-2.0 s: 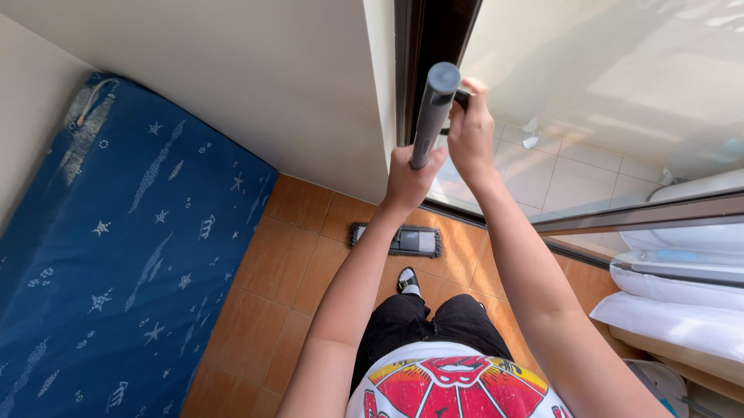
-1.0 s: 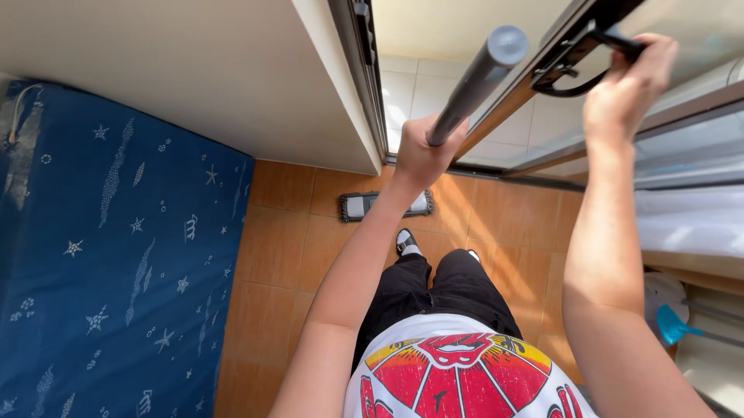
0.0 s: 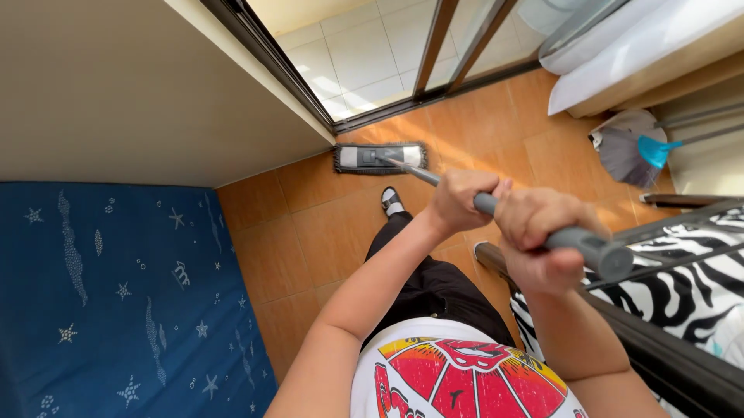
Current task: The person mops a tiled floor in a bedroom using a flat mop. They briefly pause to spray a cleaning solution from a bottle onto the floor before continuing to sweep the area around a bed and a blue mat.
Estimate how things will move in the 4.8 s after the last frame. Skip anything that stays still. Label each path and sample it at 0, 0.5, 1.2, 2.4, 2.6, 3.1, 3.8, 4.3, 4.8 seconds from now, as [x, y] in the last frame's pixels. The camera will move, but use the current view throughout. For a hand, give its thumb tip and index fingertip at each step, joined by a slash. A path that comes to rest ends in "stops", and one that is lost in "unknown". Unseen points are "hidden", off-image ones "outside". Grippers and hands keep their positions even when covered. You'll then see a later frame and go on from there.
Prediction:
grey flat mop: [428, 176] [392, 179] [314, 200] [317, 232] [319, 241] [388, 206] [438, 138] [501, 106] [482, 114]
left hand: [510, 181]/[484, 197] [469, 225]/[438, 228] [359, 261]/[335, 259] [328, 275]/[315, 272] [334, 280]/[319, 278] [387, 264]/[372, 253] [403, 240]/[387, 213] [446, 174]/[448, 152] [433, 185]/[422, 171]
right hand: [573, 261]/[537, 234] [485, 352]/[459, 287] [253, 367]/[283, 335] [219, 347]/[235, 356] [225, 355]/[235, 368] [289, 311]/[290, 324] [320, 225]/[321, 229] [414, 144]/[411, 153] [383, 162]/[386, 169]

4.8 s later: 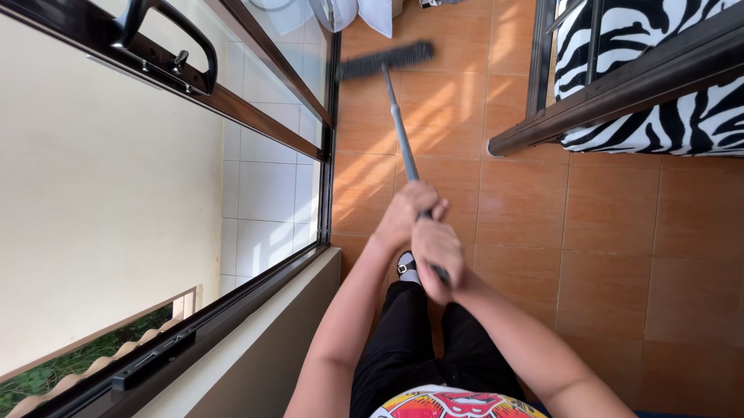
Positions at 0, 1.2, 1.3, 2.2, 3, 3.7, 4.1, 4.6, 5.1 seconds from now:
grey flat mop: [402, 137] [444, 131] [461, 157] [514, 170] [508, 188] [453, 171] [420, 183] [423, 194] [413, 175]
left hand: [448, 206]/[429, 211] [478, 208]/[457, 203] [493, 245]/[474, 240] [561, 279]/[519, 266] [563, 276]/[541, 286] [528, 240]/[510, 251] [487, 244]/[468, 259] [485, 262]/[469, 272] [466, 245]/[454, 254]
right hand: [416, 261]/[424, 259] [449, 229]/[456, 246] [469, 283]/[473, 295] [537, 303]/[532, 313] [559, 361]/[566, 373] [528, 306]/[531, 321] [474, 313]/[478, 322] [463, 329]/[468, 334] [448, 299]/[458, 317]

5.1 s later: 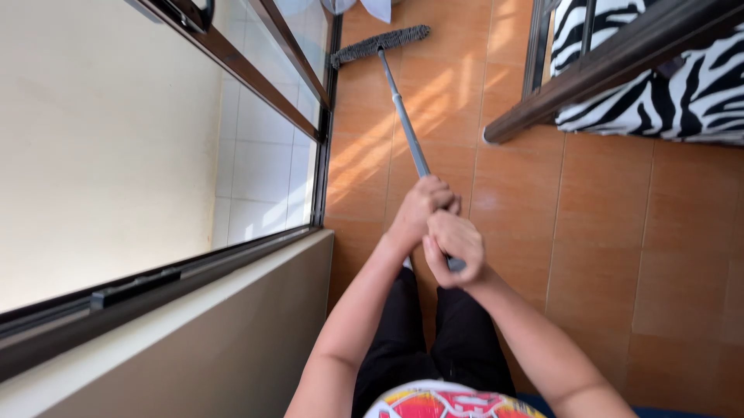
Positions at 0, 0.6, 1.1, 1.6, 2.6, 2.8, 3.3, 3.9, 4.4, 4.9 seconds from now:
grey flat mop: [406, 122] [399, 126] [398, 91] [481, 284] [520, 376] [494, 296] [486, 357] [415, 259] [423, 214] [410, 63]
left hand: [456, 200]/[444, 208] [470, 184]/[443, 198] [425, 153]/[420, 154] [552, 363]/[517, 381] outside [533, 374]/[526, 373] outside [448, 296]/[432, 302] [473, 260]/[447, 263] [442, 140]/[419, 143]
right hand: [436, 242]/[445, 258] [440, 216]/[452, 234] [395, 185]/[407, 191] outside outside outside outside [421, 368]/[437, 385] [443, 311]/[450, 333] [407, 155]/[417, 172]

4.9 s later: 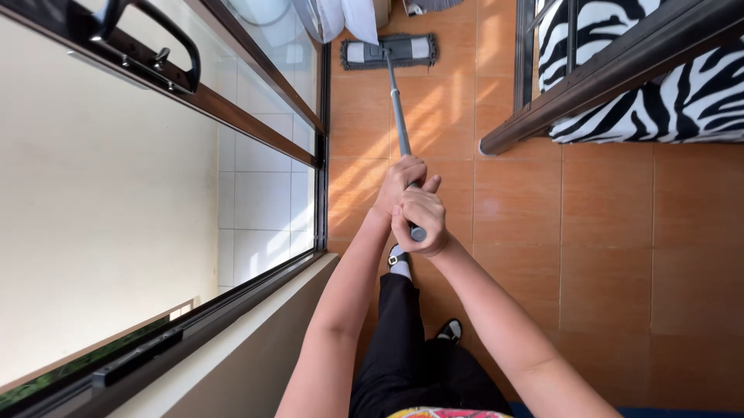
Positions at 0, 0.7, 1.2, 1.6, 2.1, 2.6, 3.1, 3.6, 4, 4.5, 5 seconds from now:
grey flat mop: [399, 114] [431, 104] [462, 106] [475, 81] [494, 78] [496, 157] [488, 248] outside outside outside outside
left hand: [437, 179]/[414, 184] [468, 178]/[444, 182] [501, 188]/[469, 191] [504, 159]/[478, 164] [517, 164]/[490, 163] [521, 251]/[499, 260] [503, 303]/[483, 309] outside outside outside outside
right hand: [403, 205]/[413, 221] [434, 194]/[443, 215] [466, 197]/[479, 224] [475, 171]/[479, 191] [491, 165]/[497, 189] [486, 297]/[503, 324] [474, 370]/[483, 392] outside outside outside outside

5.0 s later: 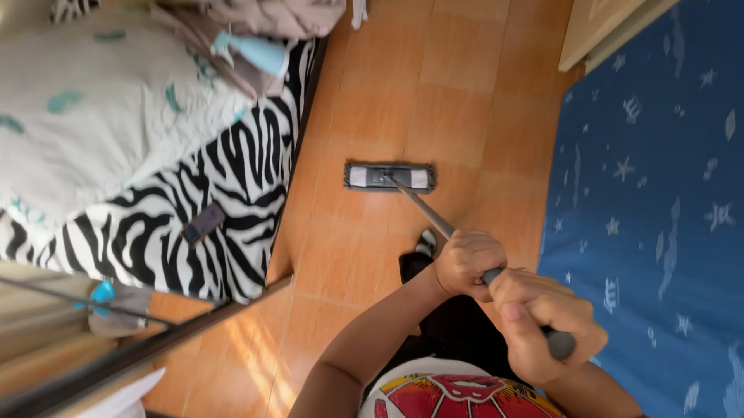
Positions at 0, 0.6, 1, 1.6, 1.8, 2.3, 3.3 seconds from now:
grey flat mop: [430, 215] outside outside outside outside outside outside
left hand: [509, 274]/[495, 266] [550, 29]/[528, 26] outside outside outside outside outside
right hand: [513, 296]/[531, 322] outside outside outside outside outside outside

